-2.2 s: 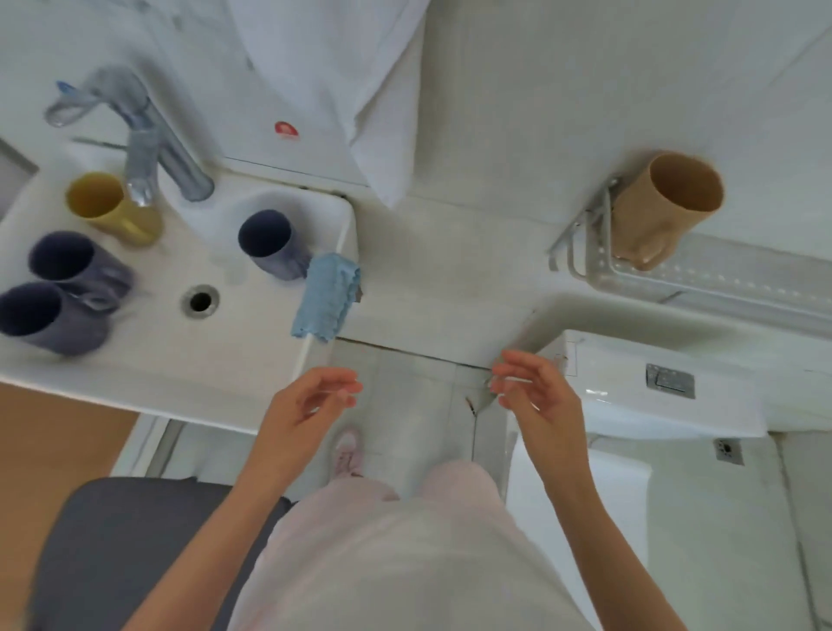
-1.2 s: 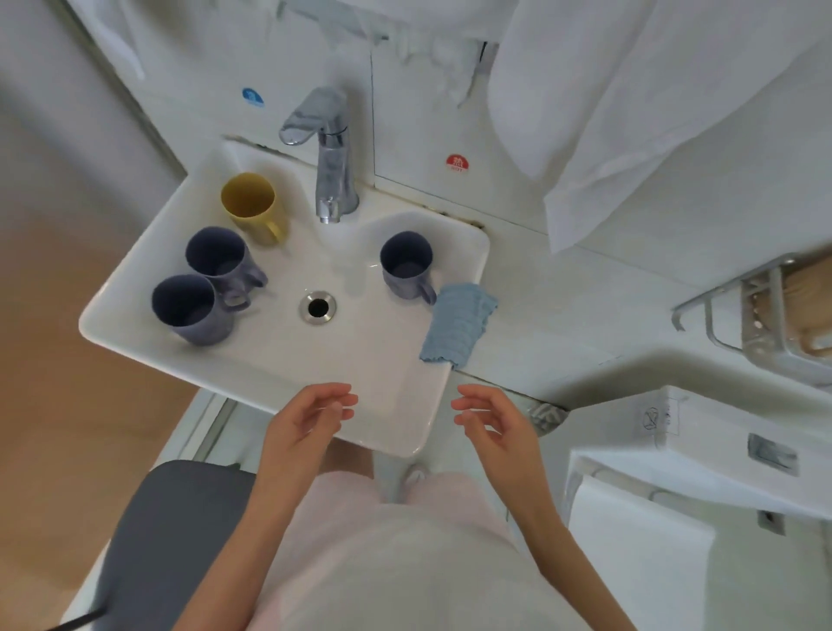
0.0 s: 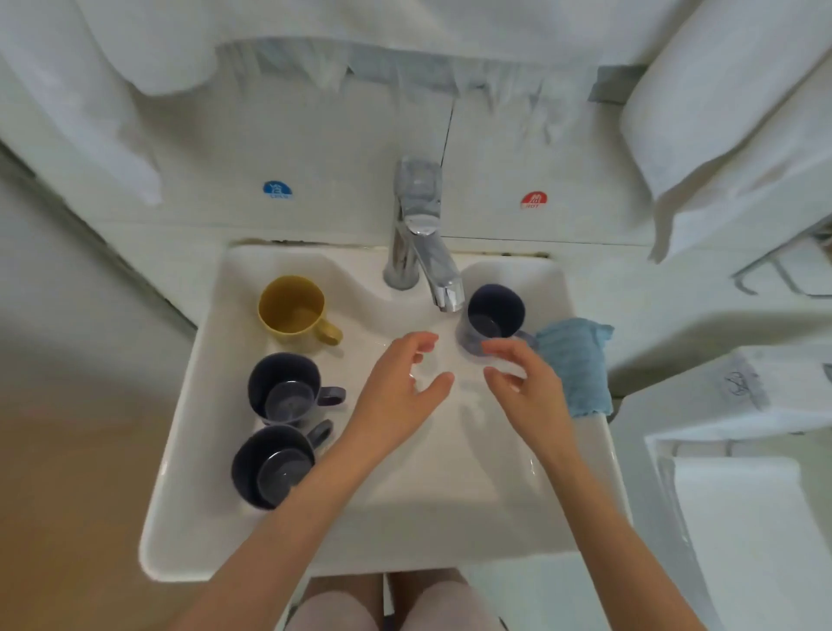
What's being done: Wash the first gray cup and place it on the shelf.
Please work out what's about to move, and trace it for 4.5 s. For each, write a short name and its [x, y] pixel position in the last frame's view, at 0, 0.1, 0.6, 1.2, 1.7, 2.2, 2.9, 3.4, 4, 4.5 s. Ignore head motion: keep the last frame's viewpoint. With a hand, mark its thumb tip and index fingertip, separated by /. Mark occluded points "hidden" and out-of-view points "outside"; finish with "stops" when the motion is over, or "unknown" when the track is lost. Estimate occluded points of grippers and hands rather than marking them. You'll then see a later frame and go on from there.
gray cup: [491, 320] [491, 320] [489, 323] [459, 362] [443, 349] [431, 353] [430, 346] [436, 336] [440, 342] [437, 352]
left hand: [451, 368]/[442, 334] [465, 362]/[445, 315] [485, 349]/[481, 295] [449, 355]/[446, 352] [433, 360]/[428, 359] [434, 357]/[433, 361] [419, 352]/[436, 347] [421, 345]/[435, 332] [422, 347]/[438, 341] [417, 350]/[432, 348]
right hand: [486, 369]/[479, 345] [502, 349]/[495, 322] [483, 342]/[497, 284] [456, 351]/[473, 298] [450, 367]/[458, 315] [454, 344]/[459, 330] [462, 339]/[455, 334] [432, 234]/[407, 221] [436, 209]/[410, 206] [493, 309]/[468, 325]

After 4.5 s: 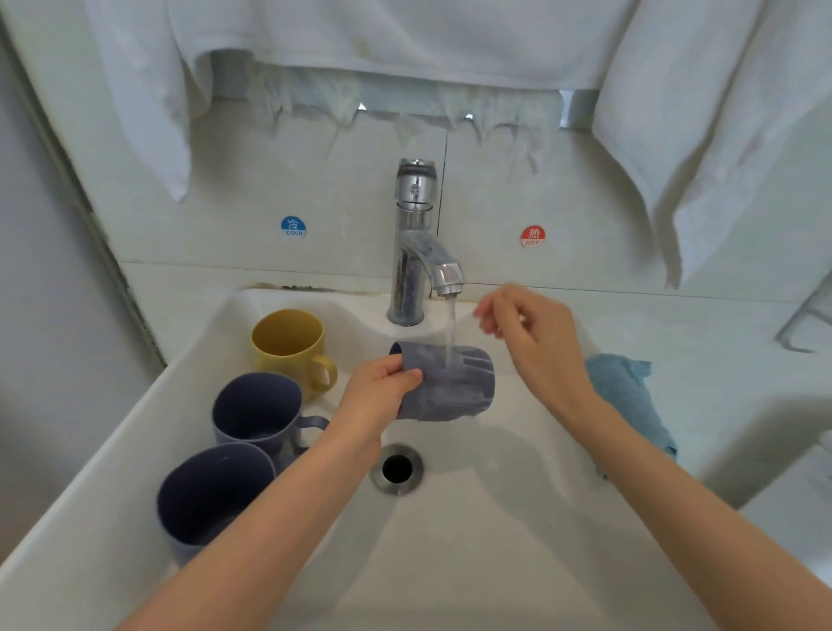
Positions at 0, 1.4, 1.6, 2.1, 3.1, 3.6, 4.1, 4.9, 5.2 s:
gray cup: [443, 381] [432, 380] [433, 385] [427, 388] [420, 387] [439, 377] [442, 381] [455, 383] [455, 377]
left hand: [419, 372]/[435, 362] [394, 362]/[409, 353] [394, 367]/[409, 359] [388, 372]/[405, 364] [378, 375]/[389, 368] [416, 381]/[428, 371] [427, 386]/[425, 383] [437, 392]/[444, 387] [434, 390]/[439, 385]
right hand: [499, 298]/[473, 314] [471, 375]/[434, 367] [482, 367]/[446, 357] [476, 379]/[437, 371] [475, 387]/[449, 379] [470, 364]/[443, 347] [434, 390]/[408, 353] [450, 401]/[454, 335] [473, 394]/[462, 336]

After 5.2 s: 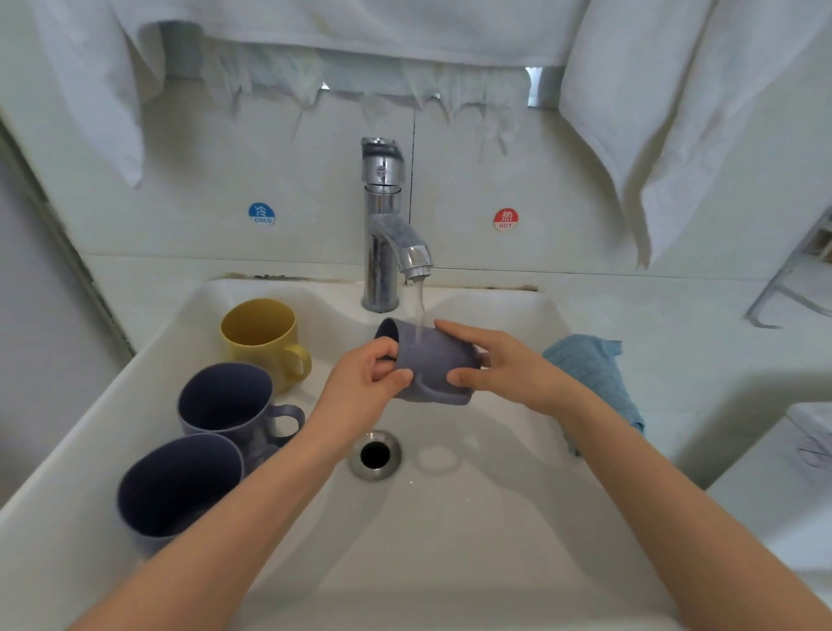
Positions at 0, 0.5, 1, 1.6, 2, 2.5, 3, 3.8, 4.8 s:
gray cup: [428, 362] [415, 374] [392, 360] [395, 366] [398, 373] [397, 366] [396, 370] [395, 364] [412, 372]
left hand: [406, 374]/[411, 370] [409, 373]/[411, 348] [400, 393]/[406, 351] [395, 401]/[409, 365] [400, 389]/[406, 353] [401, 380]/[403, 342] [393, 378]/[400, 345] [397, 364]/[404, 340] [408, 383]/[425, 359]
right hand: [445, 378]/[435, 321] [438, 388]/[445, 319] [417, 398]/[413, 320] [412, 420]/[397, 338] [426, 412]/[403, 332] [461, 400]/[436, 316] [433, 417]/[404, 338] [456, 389]/[434, 313] [431, 412]/[388, 332]

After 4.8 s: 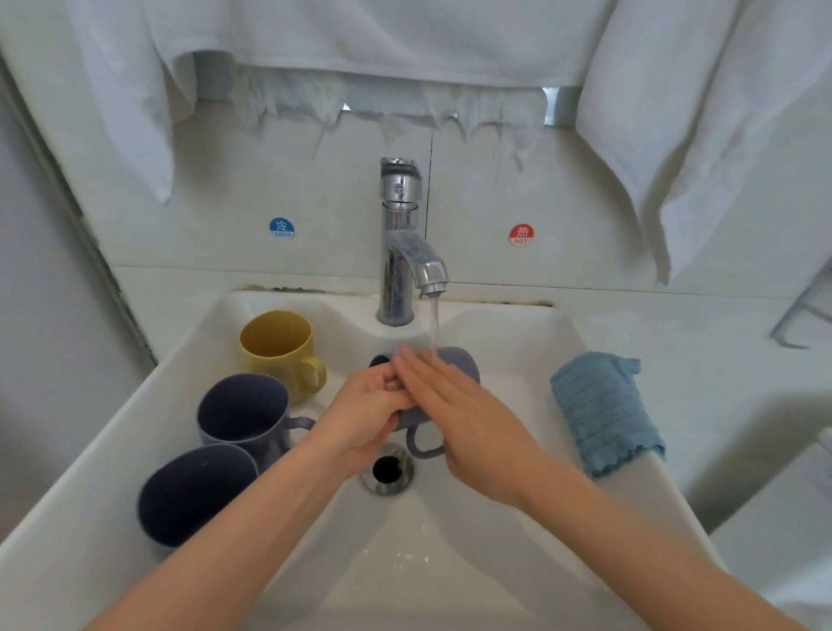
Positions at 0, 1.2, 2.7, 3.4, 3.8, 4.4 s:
gray cup: [426, 386] [426, 387] [407, 377] [407, 375] [421, 379] [422, 384]
left hand: [422, 398]/[439, 373] [425, 405]/[442, 381] [422, 396]/[432, 362] [422, 406]/[439, 380] [438, 418]/[450, 383] [451, 399]/[451, 375]
right hand: [444, 427]/[403, 346] [410, 395]/[392, 353] [458, 399]/[429, 325] [433, 424]/[393, 343] [456, 400]/[445, 339] [445, 413]/[441, 336]

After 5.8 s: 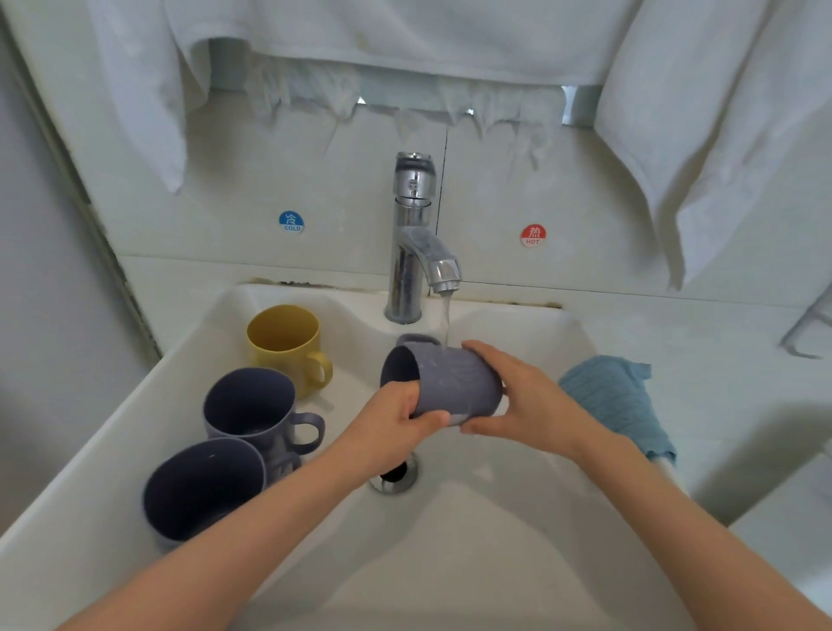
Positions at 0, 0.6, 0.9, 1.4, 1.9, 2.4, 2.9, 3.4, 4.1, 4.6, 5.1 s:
gray cup: [443, 381] [435, 375] [423, 368] [426, 369] [428, 367] [432, 365] [434, 365] [456, 373] [452, 371] [444, 363] [439, 368]
left hand: [448, 409]/[464, 395] [435, 384]/[448, 360] [437, 393]/[456, 369] [440, 394]/[450, 392] [438, 391]/[456, 368] [438, 394]/[439, 388] [431, 399]/[444, 387] [408, 399]/[415, 404] [443, 407]/[434, 406] [467, 393]/[478, 375] [486, 382]/[478, 386]
right hand: [456, 427]/[460, 337] [456, 402]/[460, 330] [430, 405]/[431, 325] [433, 408]/[419, 332] [457, 391]/[443, 324] [489, 369]/[470, 327] [466, 380]/[461, 329] [487, 329]/[462, 342] [456, 421]/[451, 329] [445, 411]/[466, 339] [439, 417]/[461, 344]

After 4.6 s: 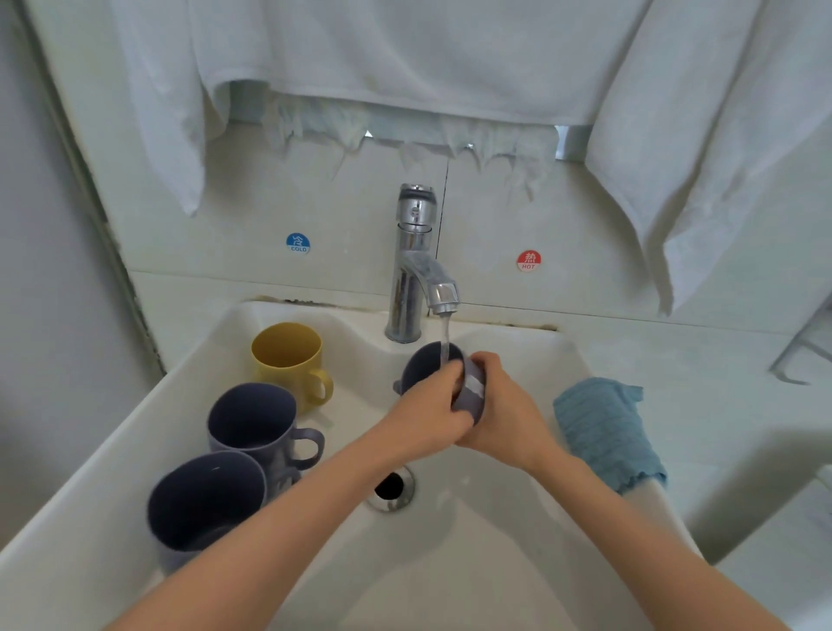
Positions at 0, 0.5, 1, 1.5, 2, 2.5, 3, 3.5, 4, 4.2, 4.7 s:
gray cup: [442, 383] [437, 387] [440, 389] [444, 388] [432, 398] [455, 397] [430, 392] [439, 382] [438, 384] [433, 389] [448, 389]
left hand: [463, 412]/[474, 395] [481, 401]/[474, 405] [433, 417]/[426, 417] [444, 403]/[450, 377] [449, 393]/[445, 405] [393, 441]/[432, 434] [478, 380]/[481, 384] [426, 412]/[423, 422] [461, 430]/[463, 417] [478, 402]/[463, 414] [439, 412]/[453, 410]
right hand: [442, 430]/[463, 359] [436, 436]/[458, 364] [440, 443]/[453, 365] [431, 438]/[449, 360] [432, 443]/[443, 360] [451, 447]/[449, 351] [425, 446]/[436, 360] [426, 440]/[443, 351] [433, 437]/[448, 352] stops

